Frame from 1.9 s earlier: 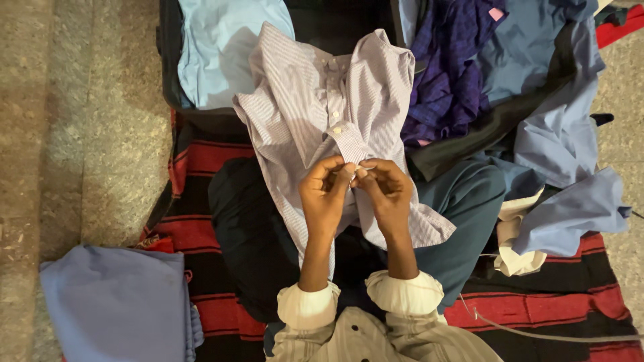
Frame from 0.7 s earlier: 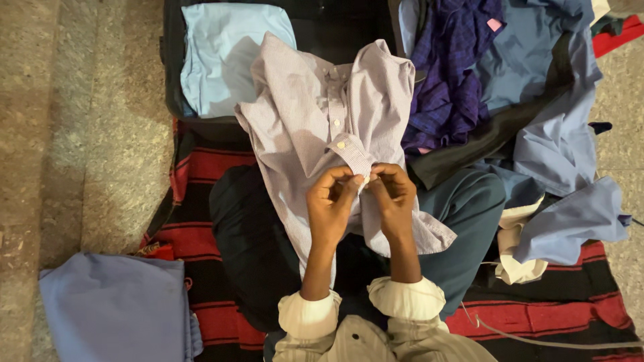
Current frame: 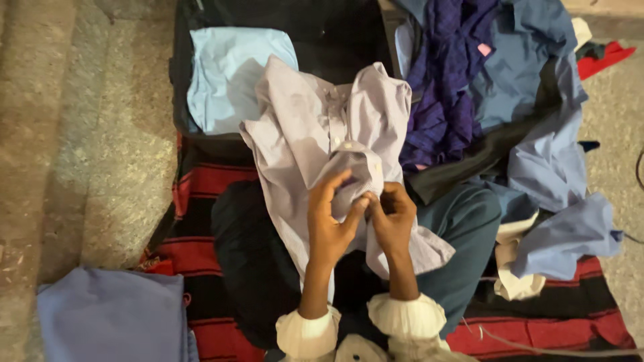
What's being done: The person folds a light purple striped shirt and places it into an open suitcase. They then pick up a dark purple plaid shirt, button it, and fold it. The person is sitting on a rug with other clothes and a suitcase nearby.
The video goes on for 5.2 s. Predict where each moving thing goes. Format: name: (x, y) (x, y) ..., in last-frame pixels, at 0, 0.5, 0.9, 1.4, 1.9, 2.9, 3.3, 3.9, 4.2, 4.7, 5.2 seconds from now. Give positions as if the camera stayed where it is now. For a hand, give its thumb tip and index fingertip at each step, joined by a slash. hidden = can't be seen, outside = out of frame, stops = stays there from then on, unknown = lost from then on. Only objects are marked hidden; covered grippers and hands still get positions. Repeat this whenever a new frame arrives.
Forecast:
left hand: (363, 199)/(347, 174) (344, 193)/(345, 188) (315, 190)/(308, 186) (321, 192)/(321, 183) (331, 199)/(320, 191) (345, 207)/(337, 191) (334, 197)/(327, 186) (348, 201)/(340, 195) (347, 200)/(340, 187) (342, 194)/(340, 186) (343, 189)/(342, 182)
right hand: (368, 193)/(372, 189) (360, 200)/(366, 186) (378, 191)/(375, 189) (361, 210)/(398, 181) (385, 209)/(392, 195) (377, 202)/(391, 182) (370, 208)/(385, 197) (363, 207)/(362, 203) (363, 198)/(357, 193) (354, 194)/(357, 189) (364, 197)/(355, 192)

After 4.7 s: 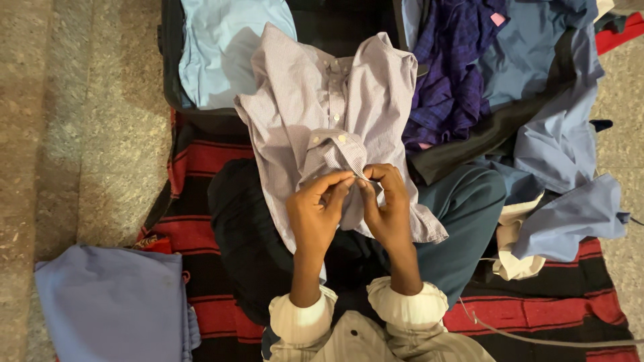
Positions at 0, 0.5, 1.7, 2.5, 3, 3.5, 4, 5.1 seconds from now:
light purple striped shirt: (335, 133) (335, 132) (338, 137) (338, 137) (343, 147) (355, 182) (350, 186) (333, 193)
left hand: (349, 180)/(347, 171) (350, 174)/(349, 167) (354, 177)/(352, 172) (338, 173)/(324, 163) (288, 189)/(282, 175) (267, 188)/(244, 171) (251, 154)/(245, 150) (338, 240)/(344, 217)
right hand: (361, 179)/(365, 174) (371, 182)/(362, 177) (360, 183)/(363, 179) (385, 166)/(390, 146) (426, 165)/(425, 165) (433, 154)/(475, 138) (435, 128)/(432, 124) (407, 156)/(408, 140)

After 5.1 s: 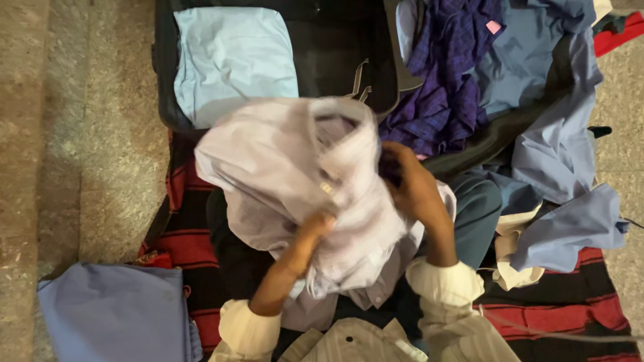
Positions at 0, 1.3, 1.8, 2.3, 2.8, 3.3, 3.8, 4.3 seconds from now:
light purple striped shirt: (327, 196) (304, 84) (305, 100) (351, 160) (337, 189) (340, 181) (336, 166) (326, 129)
right hand: (399, 159)/(398, 142) (450, 27)/outside (355, 171)/(357, 167) (483, 196)/(491, 180) (472, 257)/(474, 262) (428, 138)/(456, 118) (462, 15)/(463, 24) (450, 49)/(473, 34)

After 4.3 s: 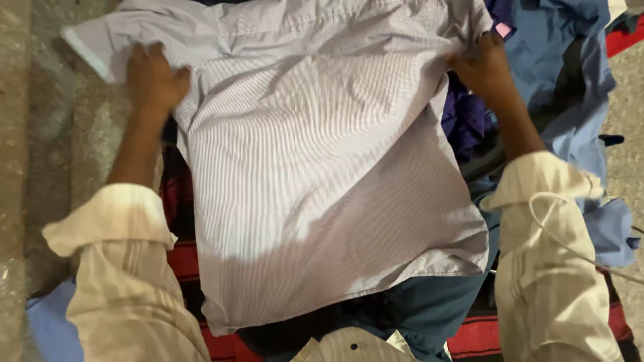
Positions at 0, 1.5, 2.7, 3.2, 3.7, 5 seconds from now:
light purple striped shirt: (327, 141) (333, 142) (331, 146) (321, 151) (334, 156) (301, 164)
left hand: (187, 68)/(158, 40) (454, 98)/(472, 90) (347, 32)/(338, 19) (320, 40)/(301, 11) (392, 75)/(401, 73) (125, 59)/(124, 87)
right hand: (454, 59)/(479, 44) (484, 220)/(493, 219) (468, 240)/(490, 233) (472, 257)/(490, 251) (478, 304)/(491, 301) (298, 303)/(294, 283)

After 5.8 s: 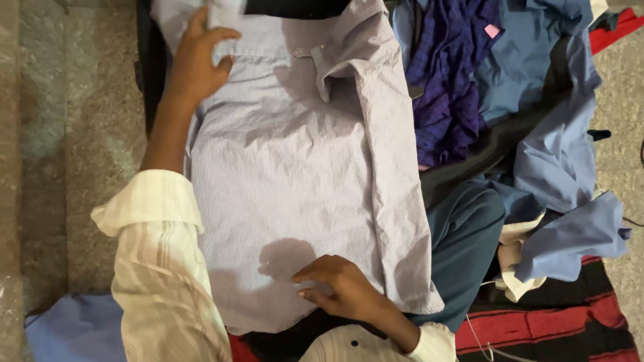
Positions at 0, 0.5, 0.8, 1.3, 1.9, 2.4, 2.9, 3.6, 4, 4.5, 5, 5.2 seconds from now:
light purple striped shirt: (302, 166) (310, 169) (309, 165) (306, 170) (290, 176) (287, 175) (284, 166) (282, 173) (288, 175) (301, 172) (310, 171) (309, 160)
left hand: (226, 59)/(228, 35) (228, 115)/(226, 93) (250, 83)/(249, 73) (250, 134)/(241, 106) (194, 265)/(206, 271) (183, 299)/(178, 291) (211, 268)/(208, 273) (257, 305)/(249, 303) (214, 294)/(206, 286) (262, 327)/(265, 309) (301, 319)/(309, 299) (246, 219)/(241, 215)
right hand: (302, 299)/(296, 282) (303, 301)/(297, 286) (303, 305)/(295, 288) (285, 315)/(274, 301) (235, 142)/(221, 128) (210, 118)/(201, 113) (206, 93)/(197, 85) (215, 100)/(186, 88) (216, 109)/(200, 104) (264, 101)/(247, 98) (287, 129)/(268, 120) (260, 227)/(257, 209)

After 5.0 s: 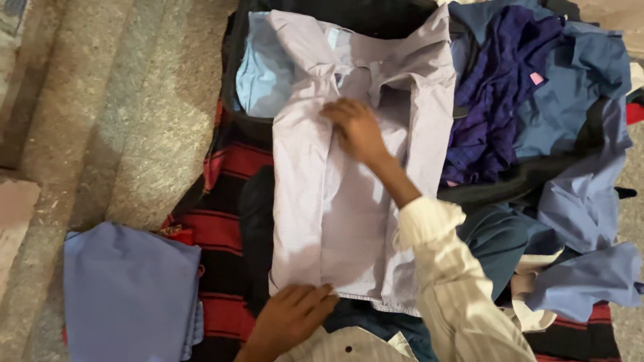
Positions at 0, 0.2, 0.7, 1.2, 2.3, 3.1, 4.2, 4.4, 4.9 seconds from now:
light purple striped shirt: (357, 171) (359, 160) (356, 166) (374, 175) (381, 172) (375, 175) (357, 162) (353, 162) (355, 167)
left hand: (318, 310)/(330, 292) (288, 203)/(284, 197) (300, 50)/(279, 55) (350, 41)/(349, 37) (420, 56)/(455, 37) (389, 53)/(393, 45) (316, 294)/(313, 289) (292, 294)/(285, 293) (293, 322)/(283, 311)
right hand: (339, 129)/(324, 118) (296, 214)/(296, 197) (271, 278)/(272, 254) (333, 280)/(333, 272) (409, 284)/(430, 269) (383, 340)/(384, 327) (358, 294)/(367, 277) (386, 291)/(379, 279) (381, 311)/(399, 282)

